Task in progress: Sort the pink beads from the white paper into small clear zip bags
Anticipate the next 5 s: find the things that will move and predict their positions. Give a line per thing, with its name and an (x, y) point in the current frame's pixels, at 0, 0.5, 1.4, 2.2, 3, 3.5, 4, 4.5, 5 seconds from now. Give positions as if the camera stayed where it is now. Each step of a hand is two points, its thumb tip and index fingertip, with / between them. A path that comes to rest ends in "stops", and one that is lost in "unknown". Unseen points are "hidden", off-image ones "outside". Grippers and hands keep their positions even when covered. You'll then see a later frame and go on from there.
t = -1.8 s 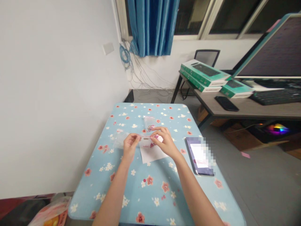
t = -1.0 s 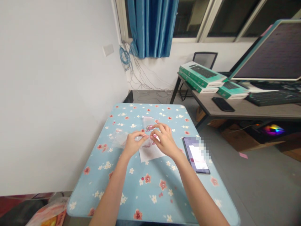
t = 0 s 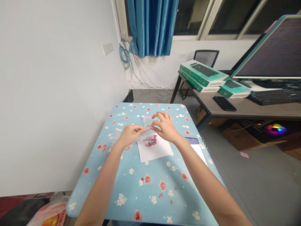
small clear zip bag: (148, 135) (150, 121) stops
small clear zip bag: hidden (130, 141) (130, 141) (130, 141) (132, 143) (133, 142) (134, 141) (138, 133) (139, 139)
left hand: (145, 130)/(146, 132) (147, 116)/(146, 118) (144, 117)/(144, 114) (129, 133)/(128, 132) (129, 147)/(132, 142) (131, 145)/(134, 143) (131, 144)/(140, 134) (142, 139)/(142, 125) (146, 140)/(137, 128)
right hand: (151, 127)/(151, 128) (154, 115)/(155, 116) (153, 114)/(153, 113) (160, 127)/(158, 128) (138, 144)/(136, 146) (136, 146)/(134, 144) (137, 144)/(135, 142) (146, 137)/(142, 134) (161, 138)/(159, 135)

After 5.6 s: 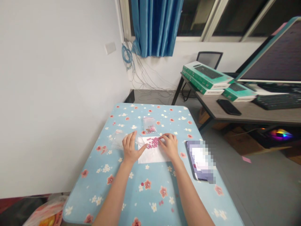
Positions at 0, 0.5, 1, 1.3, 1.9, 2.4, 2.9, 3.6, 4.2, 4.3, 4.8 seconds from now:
left hand: (146, 143)/(136, 131) (149, 146)/(141, 134) (150, 146)/(141, 132) (147, 145)/(141, 132) (144, 142)/(137, 132) (145, 142)/(139, 131) (147, 143)/(143, 132) (146, 143)/(140, 132) stops
right hand: (159, 140)/(159, 139) (146, 144)/(145, 144) (147, 141)/(145, 142) (152, 139)/(150, 138) (157, 146)/(159, 146) (158, 146)/(158, 146) (150, 142)/(150, 142) (160, 143)/(158, 141) (157, 145)/(158, 144) (157, 145)/(158, 145) (152, 136)/(152, 136)

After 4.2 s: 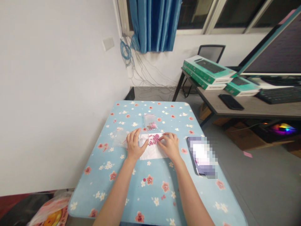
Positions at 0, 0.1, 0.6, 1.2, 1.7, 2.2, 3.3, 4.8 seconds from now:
right hand: (158, 141)/(159, 141) (159, 141)/(159, 141) (153, 133)/(153, 132) (153, 132)/(152, 131) (161, 137)/(159, 134) (160, 137)/(159, 135) (148, 136)/(147, 134) (159, 132)/(158, 131)

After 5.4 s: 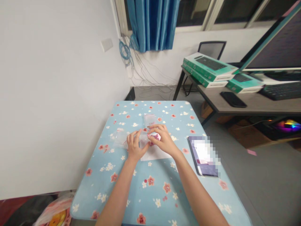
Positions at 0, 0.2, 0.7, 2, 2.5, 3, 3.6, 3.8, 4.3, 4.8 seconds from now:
small clear zip bag: (144, 139) (144, 139) (144, 139) (148, 142) (150, 142) (150, 142) (151, 142) (152, 141) (153, 137) (151, 120)
left hand: (148, 141)/(141, 129) (148, 141)/(141, 129) (148, 140)/(139, 129) (148, 138)/(147, 138) (150, 138)/(149, 139) (147, 137)/(148, 139) (150, 138)/(150, 138) (149, 138)/(152, 136) (148, 133)/(150, 133) (148, 112)/(149, 115)
right hand: (149, 136)/(148, 135) (148, 137)/(148, 135) (149, 140)/(150, 139) (152, 137)/(152, 138) (152, 138)/(152, 139) (155, 136)/(155, 137) (154, 137)/(154, 139) (155, 136)/(155, 137) (158, 130)/(158, 131) (155, 112)/(155, 113)

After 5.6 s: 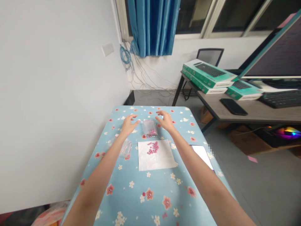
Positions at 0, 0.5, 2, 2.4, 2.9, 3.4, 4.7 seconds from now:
small clear zip bag: (126, 149) (124, 148) (143, 149) (143, 152) stops
left hand: (138, 121)/(137, 117) (121, 150)/(124, 143) (145, 154)/(148, 152) (147, 160)/(146, 142) (150, 159)/(147, 145) (150, 156)/(144, 144) (150, 156)/(143, 143)
right hand: (156, 117)/(156, 113) (132, 146)/(131, 142) (150, 149)/(154, 135) (151, 156)/(147, 139) (153, 153)/(148, 144) (161, 143)/(156, 141) (149, 149)/(148, 148)

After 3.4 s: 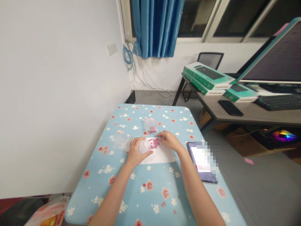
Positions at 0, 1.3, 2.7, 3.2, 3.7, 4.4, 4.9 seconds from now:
right hand: (161, 139)/(157, 138) (150, 143)/(150, 142) (159, 141)/(158, 141) (153, 141)/(152, 141) (156, 139)/(155, 138) (161, 146)/(159, 145) (155, 141)/(154, 142)

